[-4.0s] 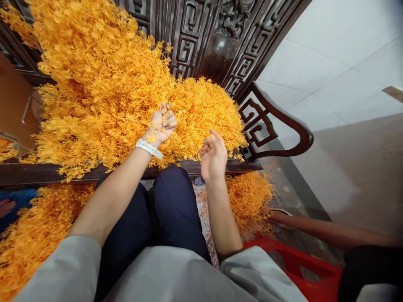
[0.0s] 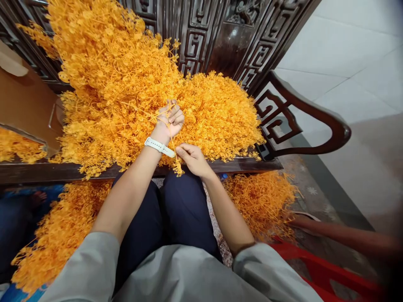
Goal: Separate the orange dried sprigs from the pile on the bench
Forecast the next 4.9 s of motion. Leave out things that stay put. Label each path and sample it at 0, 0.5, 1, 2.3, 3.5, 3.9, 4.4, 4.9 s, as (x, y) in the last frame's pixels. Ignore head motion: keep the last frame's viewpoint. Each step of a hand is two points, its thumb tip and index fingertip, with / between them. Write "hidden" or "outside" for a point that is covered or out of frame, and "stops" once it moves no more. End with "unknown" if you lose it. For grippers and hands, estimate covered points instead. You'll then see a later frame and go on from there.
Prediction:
orange dried sprig: (166, 124) (153, 114) (150, 115) (158, 123) (210, 124) (251, 146) (301, 166) (326, 184)
left hand: (170, 102)/(169, 102) (157, 98)/(153, 101) (158, 99)/(154, 102) (162, 103)/(156, 107) (217, 122)/(216, 107) (250, 138)/(249, 117) (278, 153)/(272, 125) (269, 163)/(270, 140)
right hand: (176, 145)/(177, 155) (242, 194)/(226, 199) (167, 152)/(176, 146) (171, 152)/(171, 160) (200, 158)/(199, 161) (269, 163)/(257, 157) (311, 176)/(289, 172) (335, 191)/(312, 185)

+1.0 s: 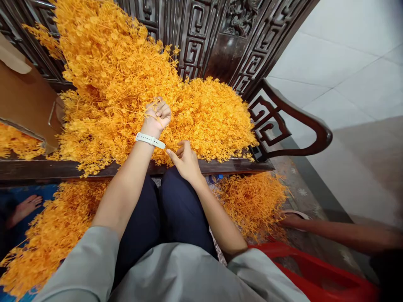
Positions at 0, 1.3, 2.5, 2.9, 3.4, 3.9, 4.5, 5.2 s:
orange dried sprig: (151, 115) (159, 123) (208, 125) (244, 146) (287, 162) (308, 178) hidden hidden
left hand: (159, 100)/(156, 103) (163, 104)/(157, 107) (214, 123)/(213, 110) (244, 137)/(243, 119) (267, 150)/(263, 126) (260, 160)/(261, 140) (203, 172)/(204, 164) (204, 159)/(207, 161)
right hand: (167, 150)/(175, 145) (171, 149)/(171, 158) (197, 158)/(197, 161) (261, 161)/(250, 157) (295, 170)/(277, 167) (315, 184)/(297, 179) (296, 199)/(297, 202) (187, 177)/(180, 157)

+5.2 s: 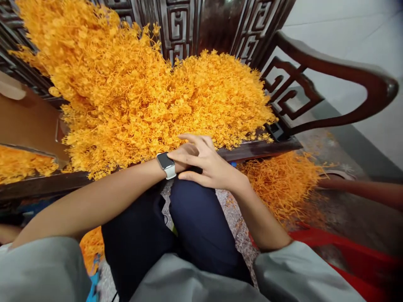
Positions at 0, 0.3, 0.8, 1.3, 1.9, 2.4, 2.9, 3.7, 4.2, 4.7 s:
orange dried sprig: hidden hidden hidden hidden (211, 125) (166, 104) (186, 117) (188, 121) (191, 127) (187, 123)
left hand: (206, 152)/(211, 153) (199, 155)/(204, 150) (187, 155)/(190, 160) (198, 131)/(197, 113) (198, 128)/(189, 133) (164, 99)/(159, 110) (187, 121)/(174, 126) (189, 124)/(180, 129) (190, 130)/(189, 133) (186, 125)/(186, 128)
right hand: (181, 180)/(170, 158) (176, 178)/(164, 148) (188, 136)/(185, 131) (213, 106)/(213, 117) (229, 111)/(230, 124) (202, 205)/(207, 209) (218, 165)/(215, 164) (200, 182)/(202, 179) (222, 138)/(217, 133) (200, 168)/(200, 168)

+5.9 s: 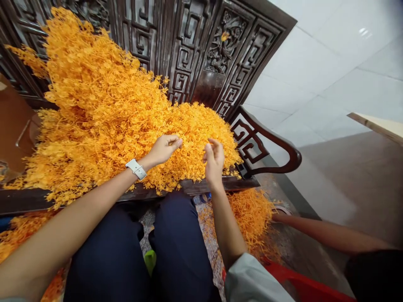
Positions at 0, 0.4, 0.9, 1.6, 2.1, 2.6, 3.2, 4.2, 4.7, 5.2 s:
orange dried sprig: (181, 141) (161, 128) (178, 140) (185, 154) (179, 137) (181, 159) (172, 135) hidden hidden hidden
orange dried sprig: hidden hidden hidden hidden hidden hidden hidden (195, 149) (202, 90) (272, 72)
left hand: (183, 139)/(178, 149) (164, 128)/(161, 138) (178, 138)/(172, 148) (185, 152)/(175, 158) (182, 137)/(177, 146) (181, 147)/(181, 152) (175, 127)/(174, 135) (169, 162)/(177, 145) (164, 155)/(166, 127) (166, 154)/(159, 128)
right hand: (209, 140)/(205, 137) outside/(213, 284) (193, 165)/(189, 174) (188, 163)/(184, 169) (209, 157)/(190, 150) (177, 173)/(181, 185) (209, 139)/(197, 136) (199, 148)/(198, 153) (223, 94)/(217, 106) (302, 66)/(295, 86)

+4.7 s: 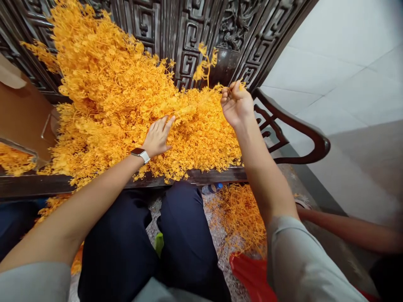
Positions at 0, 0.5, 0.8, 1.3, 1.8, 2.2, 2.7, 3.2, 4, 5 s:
orange dried sprig: (211, 74) (298, 43) (292, 60) (251, 99) (235, 105) (228, 79) (243, 92) (253, 127) (236, 41) (228, 114)
left hand: (172, 147)/(172, 117) (173, 145)/(165, 119) (191, 129)/(185, 116) (265, 94)/(253, 113) (238, 93)/(228, 101) (225, 73)/(211, 84) (243, 91)/(228, 98) (254, 133)/(239, 133) (240, 67)/(212, 78) (219, 105)/(200, 97)
right hand: (235, 77)/(228, 92) (342, 31)/(329, 58) (335, 30)/(318, 58) (268, 101)/(261, 107) (240, 151)/(230, 155) (268, 146)/(251, 150) (259, 122)/(244, 126) (266, 119)/(247, 131) (229, 232)/(246, 231) (236, 131)/(235, 142)

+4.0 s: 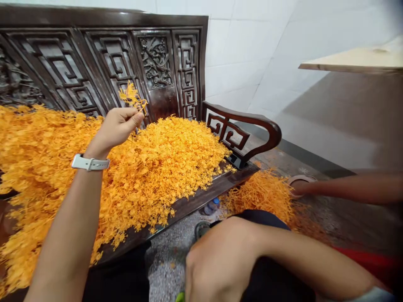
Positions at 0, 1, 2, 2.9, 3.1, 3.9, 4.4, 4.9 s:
orange dried sprig: (135, 101) (165, 151) (169, 151) (129, 128) (140, 130) (161, 150) (143, 118) (144, 101)
left hand: (151, 115)/(134, 129) (158, 144)/(137, 145) (168, 148)/(163, 155) (124, 123)/(121, 131) (138, 129)/(137, 138) (151, 153)/(146, 156) (139, 112)/(138, 124) (123, 75)/(139, 108)
right hand: (205, 301)/(217, 294) (174, 166)/(181, 175) (173, 152)/(177, 152) (178, 149)/(172, 156) (178, 147)/(179, 148) (174, 167)/(175, 169) (184, 143)/(184, 150) (178, 157)/(177, 144)

